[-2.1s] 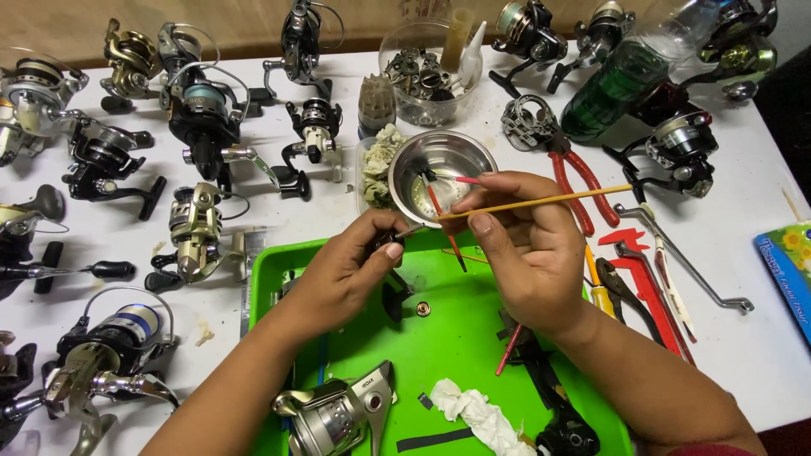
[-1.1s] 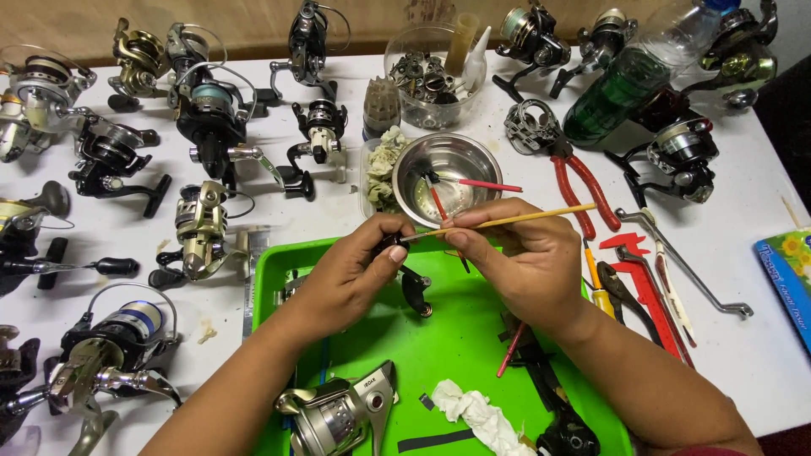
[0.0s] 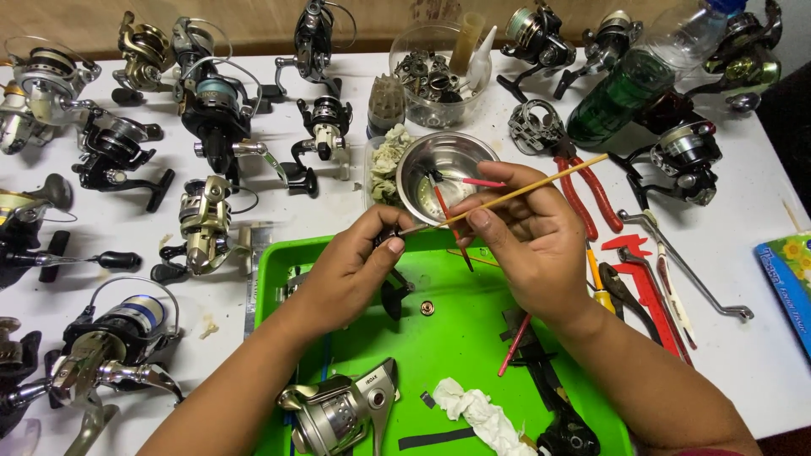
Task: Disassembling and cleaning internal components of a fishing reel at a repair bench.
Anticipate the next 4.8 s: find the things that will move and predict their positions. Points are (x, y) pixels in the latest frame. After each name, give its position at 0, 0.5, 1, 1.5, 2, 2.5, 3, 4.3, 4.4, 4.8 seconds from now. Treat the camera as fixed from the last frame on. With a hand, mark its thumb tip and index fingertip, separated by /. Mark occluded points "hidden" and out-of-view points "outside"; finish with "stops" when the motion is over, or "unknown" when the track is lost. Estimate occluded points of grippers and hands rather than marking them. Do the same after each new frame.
thin yellow wooden stick: (517, 193) (531, 187) (440, 130) (385, 155) (380, 147) (381, 143) (382, 133) (378, 120) (383, 104) (475, 76)
reel crank handle with black knob: (390, 257) (380, 246) (337, 227) (329, 222) (331, 224) (333, 225) (333, 225) (334, 226) (336, 223) (368, 230)
left hand: (399, 241)/(414, 231) (381, 228)/(385, 215) (320, 197)/(319, 188) (310, 192)/(308, 183) (314, 194)/(312, 185) (315, 195)/(315, 186) (316, 196)/(315, 185) (316, 196)/(316, 187) (325, 196)/(324, 187) (364, 220)/(367, 198)
right hand: (476, 214)/(479, 172) (483, 204)/(488, 188) (409, 161)/(411, 160) (377, 183)/(384, 185) (378, 169)/(383, 165) (368, 160)/(384, 167) (370, 150)/(382, 154) (362, 134)/(379, 137) (364, 123)/(379, 132) (448, 100)/(438, 90)

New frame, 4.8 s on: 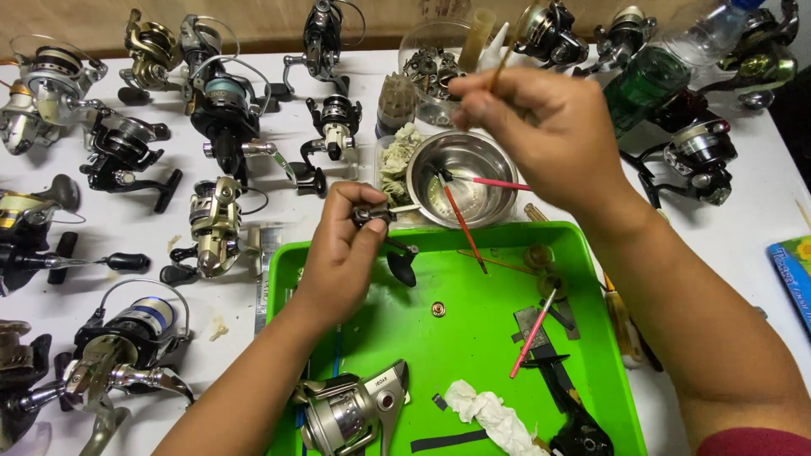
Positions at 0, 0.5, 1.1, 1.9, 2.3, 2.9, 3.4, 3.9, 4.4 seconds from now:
thin yellow wooden stick: (495, 76) (432, 230) (454, 249) (485, 246) (596, 184) (533, 229) (497, 251) (491, 273) (502, 233)
reel crank handle with black knob: (381, 232) (400, 246) (419, 244) (427, 254) (427, 269) (435, 278) (439, 286) (431, 284) (433, 272)
left hand: (378, 222)/(381, 200) (406, 246)/(399, 219) (421, 256)/(423, 233) (416, 251)/(434, 227) (416, 262)/(444, 246) (427, 273)/(448, 257) (433, 283)/(450, 278) (431, 280)/(447, 273) (427, 275)/(438, 259)
right hand: (468, 101)/(456, 90) (416, 253)/(406, 219) (441, 256)/(437, 228) (473, 257)/(445, 242) (544, 213)/(493, 195) (492, 246)/(473, 217) (465, 266)/(453, 243) (451, 275)/(441, 265) (467, 248)/(455, 239)

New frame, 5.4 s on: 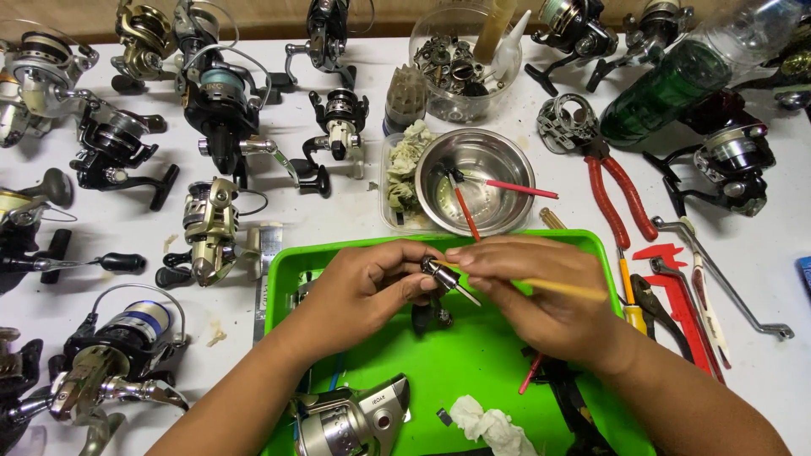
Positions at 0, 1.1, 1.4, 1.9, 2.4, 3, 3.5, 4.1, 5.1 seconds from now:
thin yellow wooden stick: (526, 280) (528, 295) (527, 296) (529, 289) (539, 282) (504, 267) (498, 275) (509, 283) (504, 276)
reel crank handle with black knob: (437, 281) (439, 290) (436, 290) (436, 293) (412, 278) (419, 283) (423, 286) (422, 282) (418, 279)
left hand: (429, 282)/(441, 261) (427, 286)/(446, 266) (425, 285)/(447, 265) (425, 286)/(448, 268) (420, 262)/(438, 267) (423, 276)/(431, 258) (428, 281)/(436, 255) (426, 278)/(444, 252) (422, 269)/(429, 248)
right hand: (469, 283)/(464, 268) (477, 292)/(466, 282) (474, 294)/(466, 286) (476, 289)/(465, 282) (491, 289)/(478, 279) (467, 273)/(453, 261) (460, 279)/(447, 268) (456, 287)/(446, 277) (463, 279)/(445, 268)

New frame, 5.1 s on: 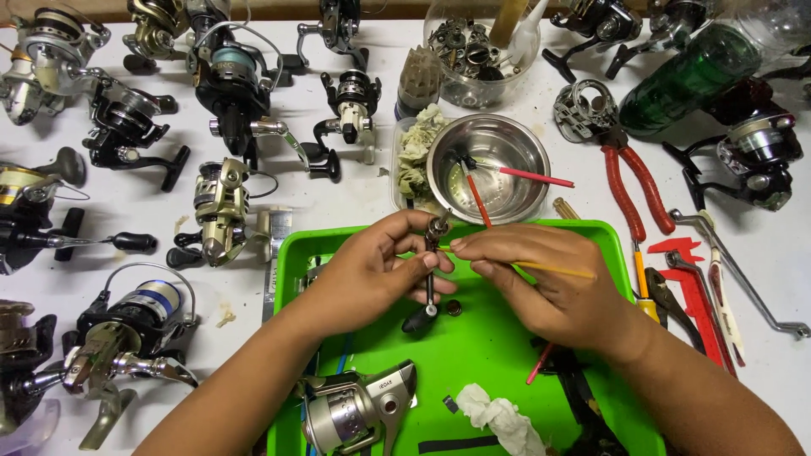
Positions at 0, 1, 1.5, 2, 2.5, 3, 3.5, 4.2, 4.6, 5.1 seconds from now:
thin yellow wooden stick: (520, 263) (530, 228) (512, 257) (521, 247) (523, 252) (627, 229) (529, 294) (540, 277) (647, 256) (572, 251)
reel crank handle with black knob: (430, 266) (428, 259) (429, 258) (439, 250) (439, 251) (424, 233) (441, 255) (443, 250) (437, 260) (441, 276)
left hand: (434, 256)/(441, 235) (429, 250)/(439, 221) (432, 251)/(439, 221) (439, 263)/(426, 234) (437, 260)/(431, 236) (430, 244)/(431, 211) (441, 262)/(453, 235) (441, 261)/(448, 231) (441, 274)/(448, 251) (448, 293)/(461, 265)
right hand: (477, 265)/(459, 254) (492, 233)/(472, 230) (464, 256)/(463, 245) (473, 251)/(475, 245) (469, 258)/(472, 244) (551, 203)/(523, 191) (459, 263)/(453, 235) (464, 257)/(455, 236) (650, 228)/(538, 207) (503, 261)/(501, 255)

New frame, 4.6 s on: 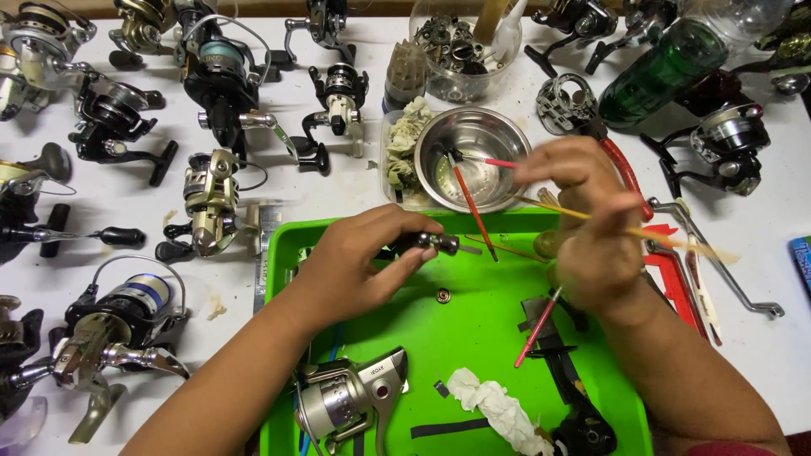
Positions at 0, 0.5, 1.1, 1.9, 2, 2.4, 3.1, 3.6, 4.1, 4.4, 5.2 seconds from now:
thin yellow wooden stick: (621, 228) (553, 228) (525, 205) (519, 209) (518, 210) (519, 210) (518, 208) (515, 207) (492, 245) (472, 249) (463, 250)
reel crank handle with black knob: (426, 243) (430, 259) (433, 256) (429, 260) (428, 260) (432, 260) (434, 261) (434, 261) (424, 237) stops
left hand: (430, 256)/(436, 234) (437, 275)/(449, 248) (434, 270)/(440, 244) (439, 283)/(441, 249) (438, 286)/(440, 249) (439, 286)/(439, 250) (437, 281)/(437, 250) (436, 282)/(432, 254) (427, 258)/(424, 229) (427, 258)/(428, 231) (421, 250)/(430, 226)
right hand: (622, 199)/(520, 188) (488, 241)/(486, 235) (469, 250)/(483, 226) (463, 252)/(480, 237) (464, 252)/(480, 237) (462, 254)/(479, 238) (461, 251)/(480, 238) (460, 251)/(479, 239) (458, 248)/(456, 220) (446, 251)/(447, 226) (443, 252)/(448, 228)

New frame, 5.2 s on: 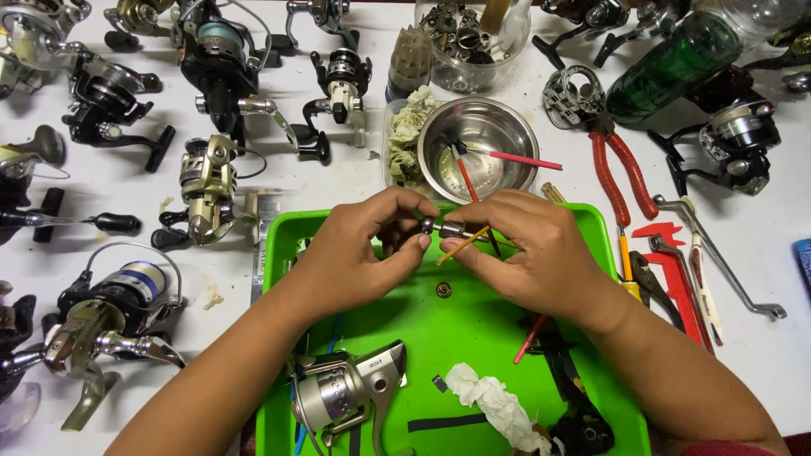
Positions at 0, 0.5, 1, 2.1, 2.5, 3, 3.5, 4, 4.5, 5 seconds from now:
thin yellow wooden stick: (465, 243) (473, 233) (478, 225) (591, 195) (563, 236) (584, 235) (558, 249) (556, 243) (547, 244) (545, 240)
reel crank handle with black knob: (430, 228) (451, 238) (460, 228) (446, 246) (440, 252) (437, 251) stops
left hand: (423, 242)/(432, 217) (395, 242)/(420, 236) (420, 214)/(451, 199) (439, 248)/(466, 225) (432, 243)/(457, 233) stops
right hand: (445, 245)/(450, 220) (448, 253)/(454, 221) (458, 246)/(459, 223) (550, 200)/(503, 219) (506, 231)/(472, 237) (518, 233)/(482, 235) (495, 245)/(468, 236) (475, 233)/(467, 217) (472, 238)/(460, 231) (469, 239)/(457, 229)

